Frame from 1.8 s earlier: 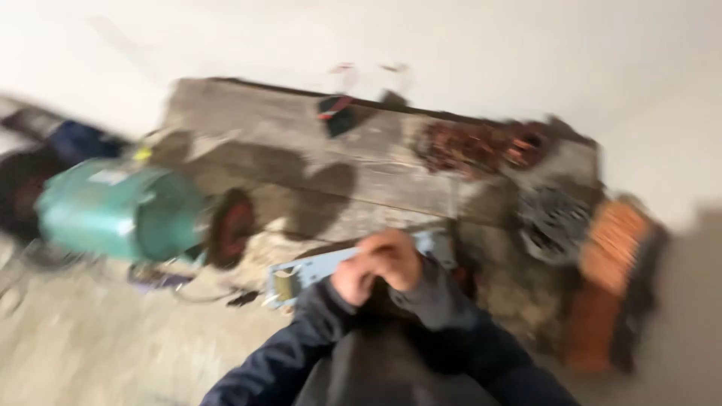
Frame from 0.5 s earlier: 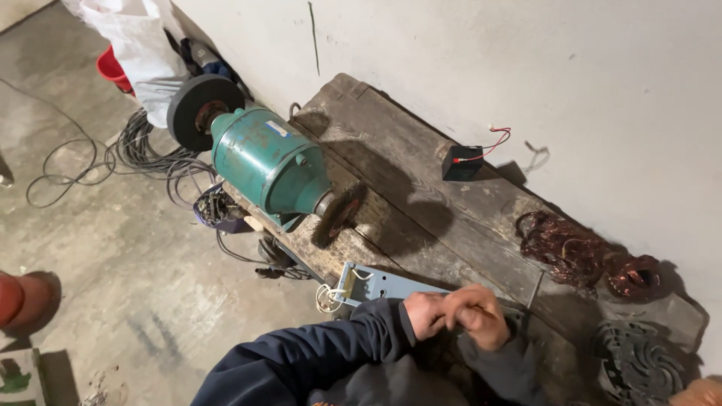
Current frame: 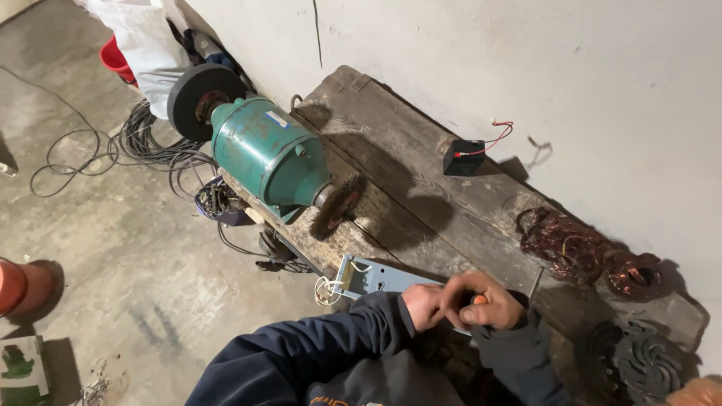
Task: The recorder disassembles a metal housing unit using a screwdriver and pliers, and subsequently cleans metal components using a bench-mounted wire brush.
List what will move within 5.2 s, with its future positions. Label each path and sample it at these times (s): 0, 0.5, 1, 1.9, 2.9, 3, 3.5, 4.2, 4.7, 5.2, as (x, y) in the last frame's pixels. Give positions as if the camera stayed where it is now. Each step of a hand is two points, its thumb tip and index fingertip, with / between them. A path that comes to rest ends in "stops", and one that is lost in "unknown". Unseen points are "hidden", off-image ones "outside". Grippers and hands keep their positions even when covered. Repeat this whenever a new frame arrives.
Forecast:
left hand: (451, 312)/(455, 311) (454, 315)/(458, 313) (459, 315)/(463, 312) (461, 312)/(464, 309) (459, 310)/(467, 305) (461, 310)/(467, 302) (452, 310)/(458, 306) (457, 313)/(462, 307) (457, 311)/(461, 305) (460, 309)/(459, 302)
right hand: (468, 313)/(448, 309) (472, 301)/(454, 293) (485, 307)/(469, 303) (470, 300)/(454, 291) (480, 288)/(463, 290) (491, 285)/(476, 289) (467, 292)/(453, 301) (484, 318)/(465, 314) (495, 299)/(468, 300) (473, 301)/(454, 287)

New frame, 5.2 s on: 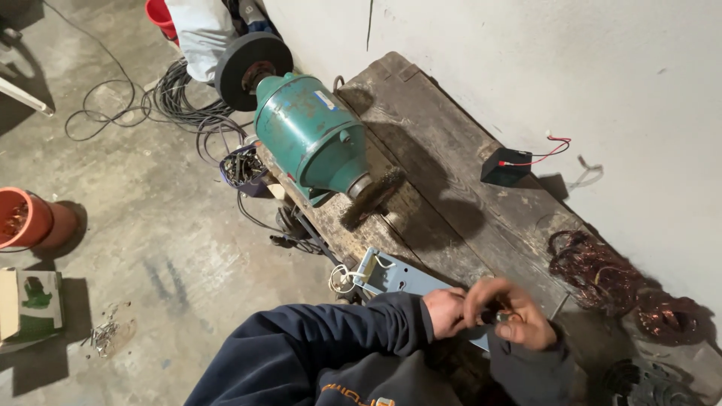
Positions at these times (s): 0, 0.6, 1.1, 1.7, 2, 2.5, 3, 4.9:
long blue-gray metal housing: (438, 294) (439, 293) (439, 293) (436, 288) (437, 284) (442, 284) (468, 295) (465, 294)
orange and black screwdriver: (500, 317) hidden hidden hidden hidden hidden outside hidden
left hand: (475, 324)/(475, 316) (473, 324)/(475, 319) (472, 321)/(477, 316) (477, 316)/(480, 313) (478, 316)/(484, 311) (485, 315)/(489, 307) (457, 301)/(468, 285) (526, 353)/(536, 330)
right hand: (503, 325)/(482, 306) (495, 297)/(482, 297) (501, 319)/(488, 329) (503, 308)/(483, 303) (515, 303)/(491, 304) (536, 293)/(519, 294) outside unknown

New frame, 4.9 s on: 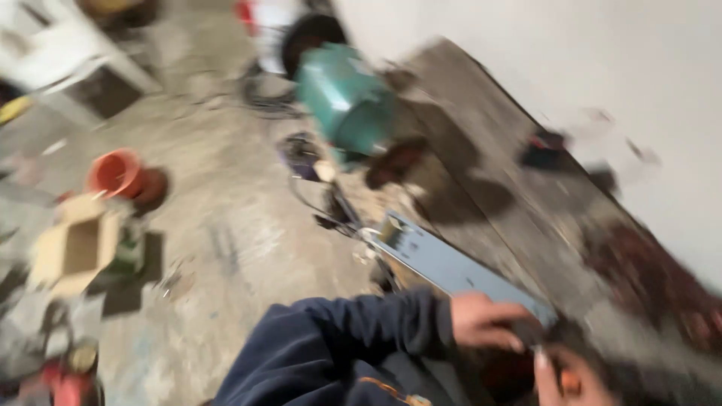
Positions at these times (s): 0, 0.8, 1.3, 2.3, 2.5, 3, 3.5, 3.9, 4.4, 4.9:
long blue-gray metal housing: (463, 275) (474, 281) (473, 279) (483, 280) (481, 278) (477, 277) (479, 278) stops
orange and black screwdriver: hidden (570, 386) (565, 383) outside outside (654, 405) (633, 387) (608, 389) (616, 390) (597, 387)
left hand: (514, 349)/(532, 329) (507, 337)/(549, 316) (505, 335)/(550, 314) (569, 371)/(586, 377) (564, 368)/(580, 374) (559, 365)/(577, 372) (558, 363)/(575, 370) (554, 364)/(573, 371) (553, 371)/(566, 376) (559, 373)/(570, 376)

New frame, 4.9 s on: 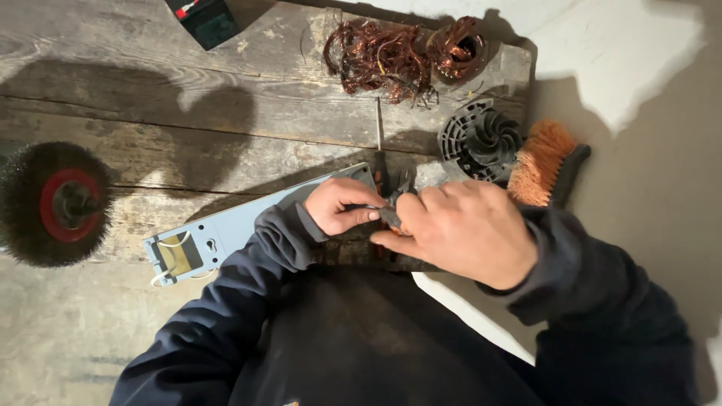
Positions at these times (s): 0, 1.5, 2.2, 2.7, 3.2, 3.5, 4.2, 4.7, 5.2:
long blue-gray metal housing: (258, 220) (259, 215) (260, 215) (264, 212) (269, 210) stops
right hand: (391, 240)/(432, 219) (399, 244)/(387, 197) (388, 246)/(413, 225) (390, 254)/(396, 209) (396, 247)/(401, 203) (407, 247)/(406, 236) (403, 245)/(395, 230) (405, 245)/(407, 234) (408, 235)/(405, 221)

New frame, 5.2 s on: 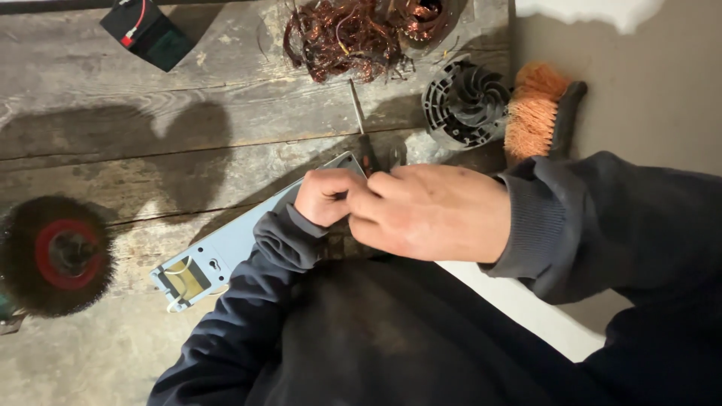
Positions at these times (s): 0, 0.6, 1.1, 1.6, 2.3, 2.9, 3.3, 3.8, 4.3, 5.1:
long blue-gray metal housing: (255, 226) (253, 226) (255, 225) (253, 227) (251, 227) (248, 227) (237, 224) (243, 216) (253, 215) (259, 212)
orange and black screwdriver: hidden hidden hidden hidden (372, 200) (377, 204) (360, 189) (369, 190) (378, 182) (398, 184)
left hand: (362, 201)/(365, 194) (366, 203)/(368, 192) (364, 201)/(368, 192) (369, 203)/(372, 193) (370, 203)/(375, 193) (370, 204)/(374, 194) (366, 201)/(371, 191) (368, 194)/(374, 187) (374, 190)/(381, 185) (378, 192)/(385, 186)
right hand: (384, 226)/(377, 213) (377, 235)/(411, 195) (390, 222)/(381, 195) (391, 224)/(393, 198) (371, 229)/(414, 192) (381, 239)/(412, 195) (389, 207)/(390, 194) (402, 191)/(386, 167) (403, 191)/(387, 163) (400, 189)/(421, 172)

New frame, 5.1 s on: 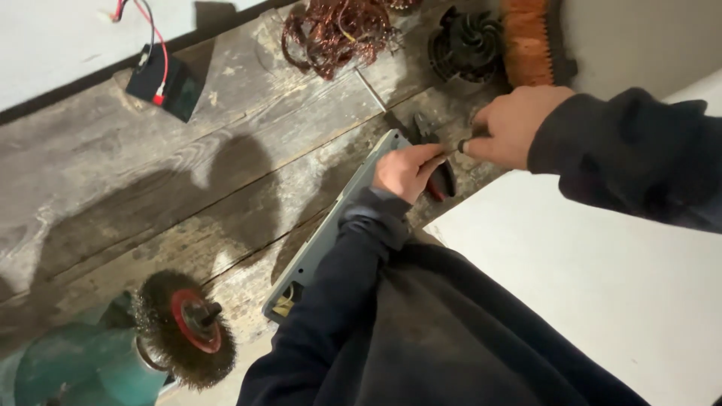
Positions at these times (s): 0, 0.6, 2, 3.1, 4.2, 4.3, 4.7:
orange and black screwdriver: (468, 144) (464, 150) (459, 150) (474, 149) (484, 145) (481, 146) (472, 144)
left hand: (442, 161)/(445, 153) (441, 163)/(441, 153) (444, 157)/(447, 151) (454, 159)/(457, 152) (457, 156)/(463, 148) (455, 155)/(463, 148) (447, 156)/(461, 140)
right hand: (475, 148)/(485, 124) (469, 158)/(481, 145) (490, 156)/(477, 144) (492, 163)/(485, 135) (490, 161)/(500, 125) (503, 169)/(494, 124) (514, 145)/(483, 131)

